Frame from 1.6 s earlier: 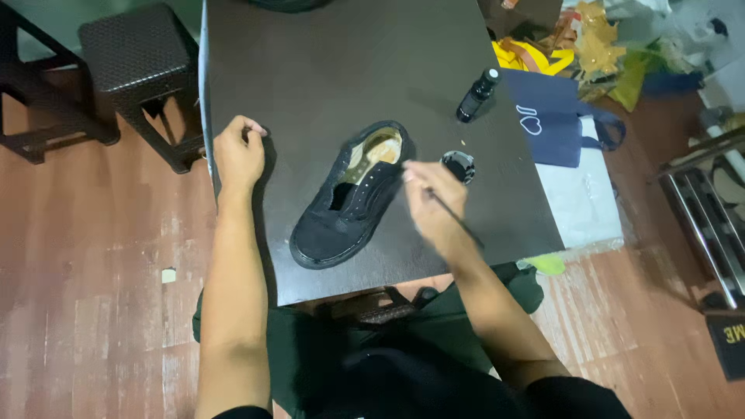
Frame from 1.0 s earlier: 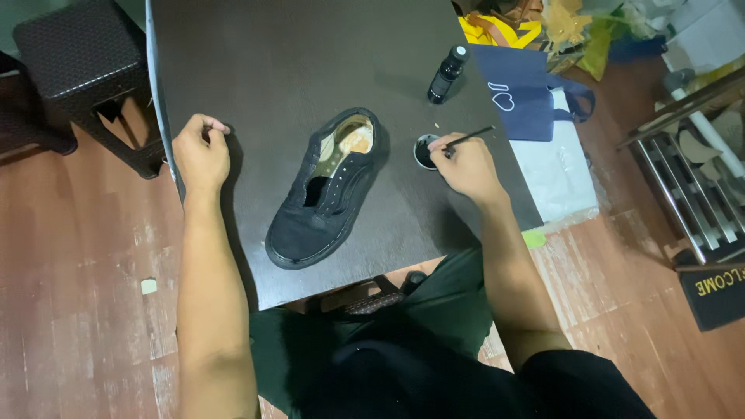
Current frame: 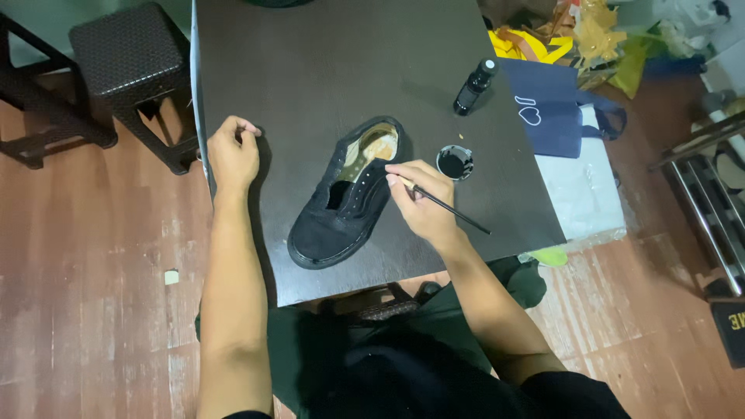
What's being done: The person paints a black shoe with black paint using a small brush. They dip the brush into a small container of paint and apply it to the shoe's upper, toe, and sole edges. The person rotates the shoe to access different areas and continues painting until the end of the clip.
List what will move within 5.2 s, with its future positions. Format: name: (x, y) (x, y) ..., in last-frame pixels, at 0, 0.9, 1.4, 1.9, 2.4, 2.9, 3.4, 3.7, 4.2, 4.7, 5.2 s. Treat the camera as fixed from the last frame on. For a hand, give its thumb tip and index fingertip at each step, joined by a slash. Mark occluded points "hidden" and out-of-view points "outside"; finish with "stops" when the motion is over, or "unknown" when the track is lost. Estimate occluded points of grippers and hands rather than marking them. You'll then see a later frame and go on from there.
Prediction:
thin black paintbrush: (435, 200) (432, 202) (434, 209) (430, 210) (421, 212) (418, 215) (417, 213) (408, 224) (415, 224) (414, 222) (497, 186)
right hand: (392, 177)/(384, 172) (397, 174)/(389, 166) (397, 180)/(390, 171) (393, 183)/(385, 175) (385, 189)/(375, 184) (380, 197)/(369, 192) (375, 197)/(366, 194) (363, 216)/(355, 218) (369, 212)/(361, 213) (369, 216)/(360, 217) (468, 159)/(465, 151)

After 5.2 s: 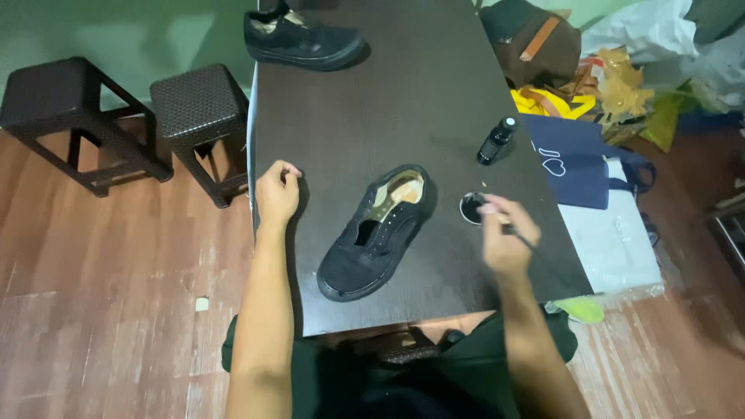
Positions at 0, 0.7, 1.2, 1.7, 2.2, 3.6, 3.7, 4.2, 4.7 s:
thin black paintbrush: (516, 233) (595, 245) (541, 193) (512, 195) (538, 210) (471, 245) (465, 251) (457, 253) (468, 243)
left hand: (288, 177)/(298, 178) (263, 170)/(263, 165) (272, 169)/(266, 164) (274, 169)/(273, 165) stops
right hand: (488, 207)/(484, 199) (568, 215)/(566, 209) (504, 201)/(500, 198) (490, 204)/(488, 202) (506, 207)/(501, 204) (438, 218)/(434, 215) (430, 222)/(426, 217) (420, 229)/(414, 225) (436, 218)/(431, 212)

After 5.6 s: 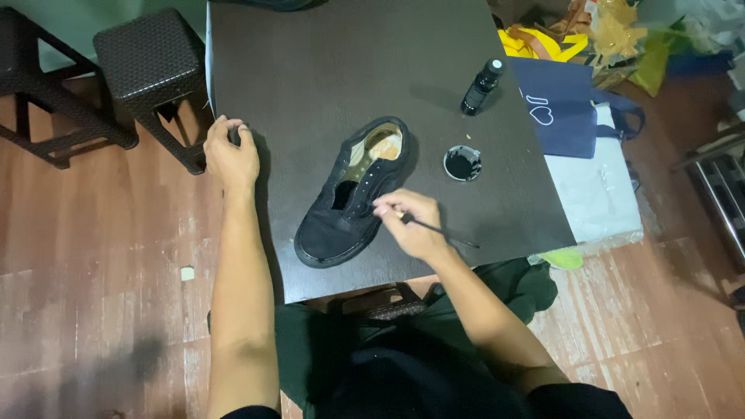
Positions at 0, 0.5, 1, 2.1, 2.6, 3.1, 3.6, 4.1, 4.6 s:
thin black paintbrush: (421, 223) (429, 210) (416, 225) (431, 219) (434, 216) (437, 225) stops
left hand: (241, 129)/(240, 126) (240, 132)/(240, 128) (242, 131)/(240, 128) (237, 129)/(237, 125) (229, 130)/(225, 126) (241, 133)/(217, 132) stops
right hand: (378, 206)/(374, 204) (388, 200)/(379, 197) (369, 218)/(363, 225) (389, 196)/(383, 199) (404, 191)/(399, 185) (411, 193)/(406, 184) stops

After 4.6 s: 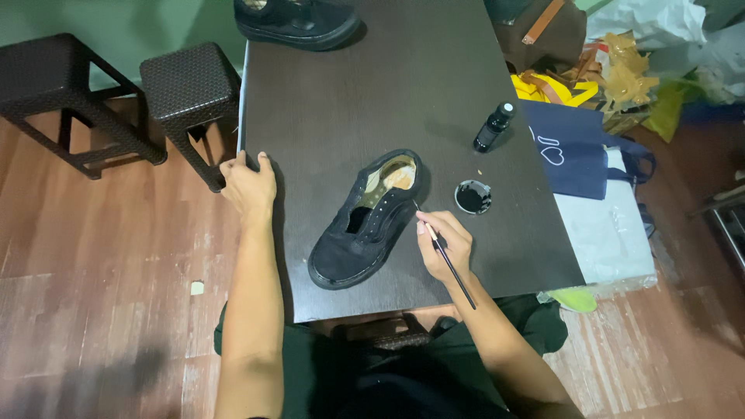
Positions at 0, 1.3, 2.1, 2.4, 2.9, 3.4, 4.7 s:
left hand: (261, 156)/(241, 154) (247, 158)/(244, 146) stops

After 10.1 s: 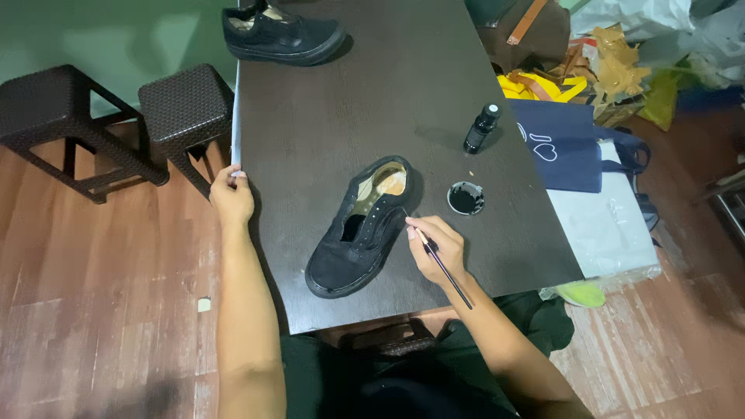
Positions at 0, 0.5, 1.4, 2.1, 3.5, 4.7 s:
thin black paintbrush: (436, 257) (436, 257) (437, 257) (436, 241) (506, 196) (531, 212)
black laceless sneaker: (360, 229) (360, 229) (360, 229) (360, 229) (360, 229) (352, 210)
left hand: (239, 175)/(238, 166) (240, 173)/(238, 165) (242, 175)/(239, 166) (239, 176)/(238, 167) (223, 210)/(220, 189) (331, 273)/(270, 237)
right hand: (412, 227)/(404, 222) (412, 227)/(405, 221) (412, 228)/(404, 222) (405, 219)/(396, 213) (479, 199)/(479, 197) (497, 197)/(493, 197)

